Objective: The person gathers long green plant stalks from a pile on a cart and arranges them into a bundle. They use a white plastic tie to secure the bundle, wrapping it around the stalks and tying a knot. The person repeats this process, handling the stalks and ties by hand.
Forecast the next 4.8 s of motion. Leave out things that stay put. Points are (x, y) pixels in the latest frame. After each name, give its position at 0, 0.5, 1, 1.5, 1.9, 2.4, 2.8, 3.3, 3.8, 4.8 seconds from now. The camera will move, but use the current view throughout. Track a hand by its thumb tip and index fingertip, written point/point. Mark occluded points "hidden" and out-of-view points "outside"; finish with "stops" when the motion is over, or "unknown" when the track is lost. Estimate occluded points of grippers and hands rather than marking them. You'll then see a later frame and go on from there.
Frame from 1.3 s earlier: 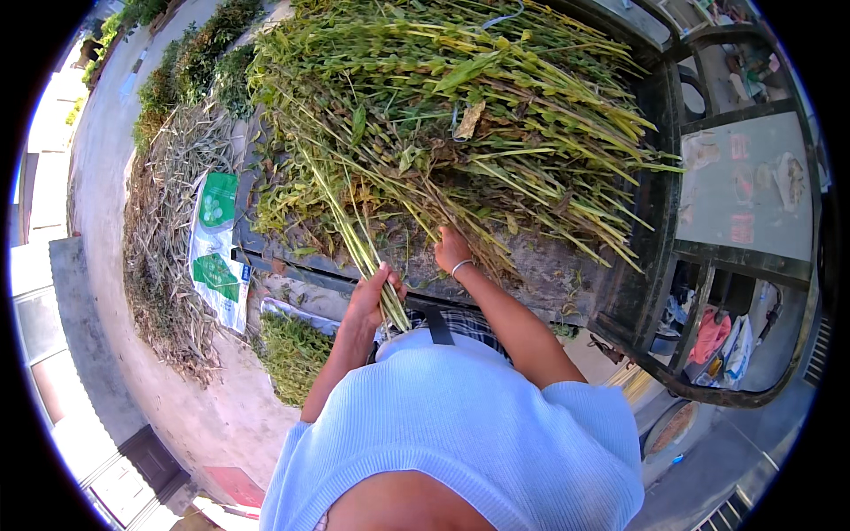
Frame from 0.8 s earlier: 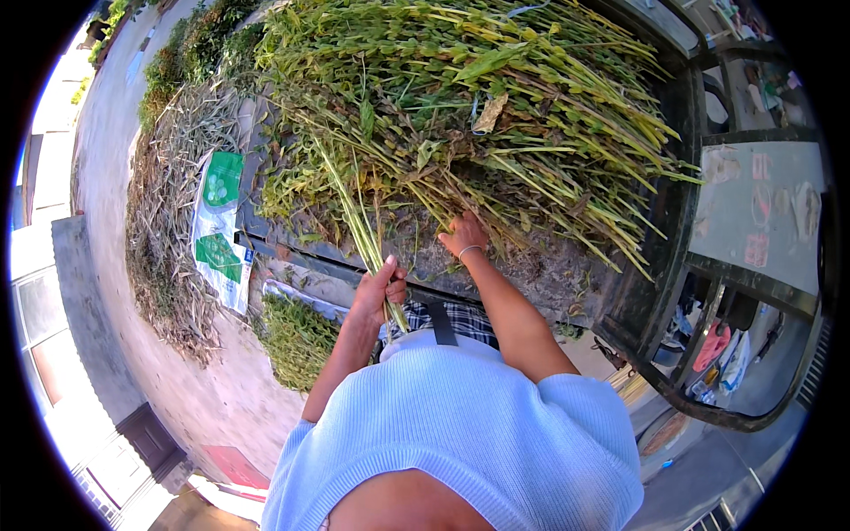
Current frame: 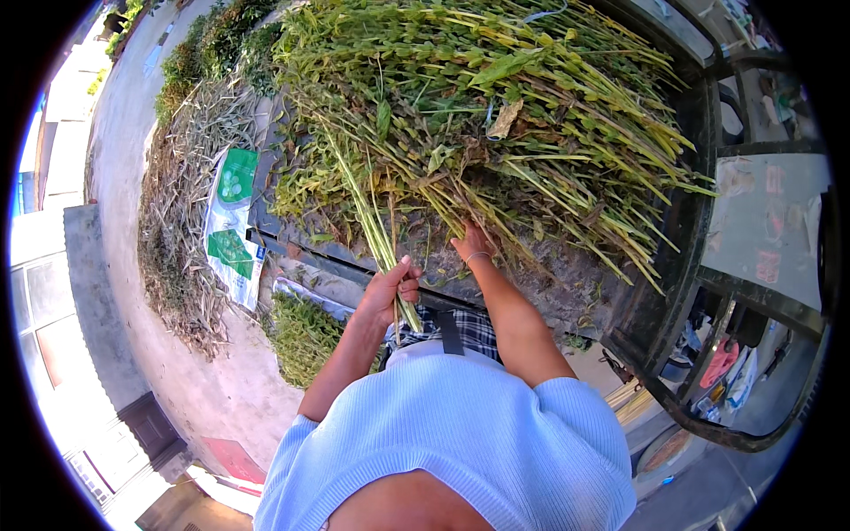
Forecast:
bundle of green plant stalks: (373, 231) (387, 233) (391, 227) (385, 223) (382, 221) (383, 229) (379, 233) (365, 234) (358, 233) (367, 228)
brown plant stalk: hidden hidden hidden (457, 204) (457, 204) (422, 212) (393, 215) hidden hidden hidden
left hand: (404, 257)/(409, 266) (424, 256)/(432, 263) (422, 259)/(430, 261) (417, 253)/(425, 253) (415, 247)/(415, 261) (414, 250)/(422, 257) (409, 268)/(412, 262) (394, 266)/(398, 266) (382, 265)/(376, 282) (392, 264)/(394, 272)
right hand: (454, 239)/(465, 224) (449, 254)/(441, 255) (438, 240)/(451, 227) (433, 285)/(444, 287) (490, 246)/(505, 236) (421, 247)/(429, 262) (397, 247)/(421, 259) (482, 236)/(495, 221) (443, 182)/(443, 180) (435, 283)/(441, 272)

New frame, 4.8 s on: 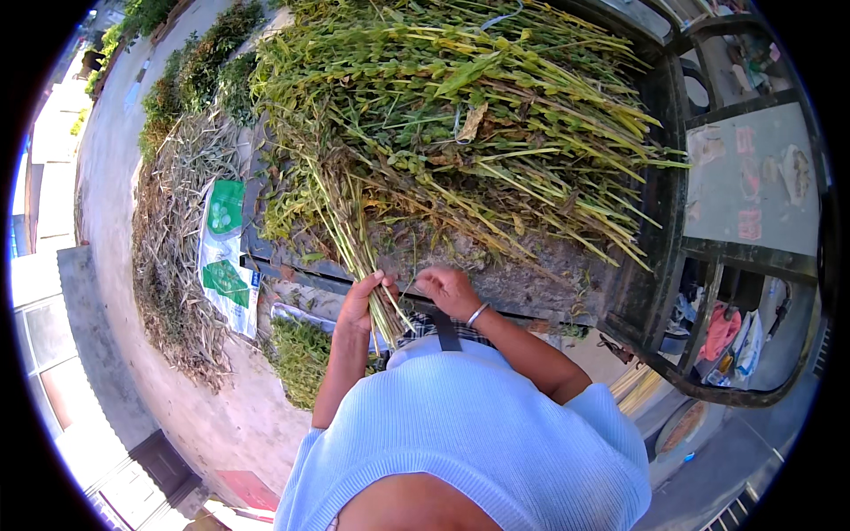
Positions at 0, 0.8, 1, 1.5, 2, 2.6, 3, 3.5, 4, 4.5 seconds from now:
bundle of green plant stalks: (351, 242) (342, 247) (341, 243) (365, 242) (359, 242) (366, 244) (364, 243) (361, 243) (365, 249) (372, 253)
long thin tan plant stalk: hidden (445, 235) (452, 218) (411, 232) hidden hidden hidden hidden hidden hidden
brownish stalk with pods: hidden hidden hidden hidden (437, 208) (414, 206) (377, 217) hidden hidden hidden
green stalk with pods: hidden hidden hidden hidden hidden hidden (439, 209) (439, 209) (418, 228) (385, 230)
left hand: (378, 272)/(381, 280) (377, 274)/(374, 280) (373, 270)/(373, 274) (398, 258)/(401, 258) (392, 279)/(402, 276) (403, 281)/(401, 277) (407, 282)/(407, 278) (403, 293)/(400, 284) (405, 295)/(405, 283) (399, 289)/(404, 281)
right hand: (421, 287)/(426, 275) (468, 259)/(474, 265) (463, 237)/(467, 246) (414, 250)/(427, 258) (360, 207)/(374, 219) (448, 240)/(445, 252) (378, 225)/(386, 240) (395, 205)/(403, 215) (433, 254)/(439, 263) (392, 241)/(393, 252)

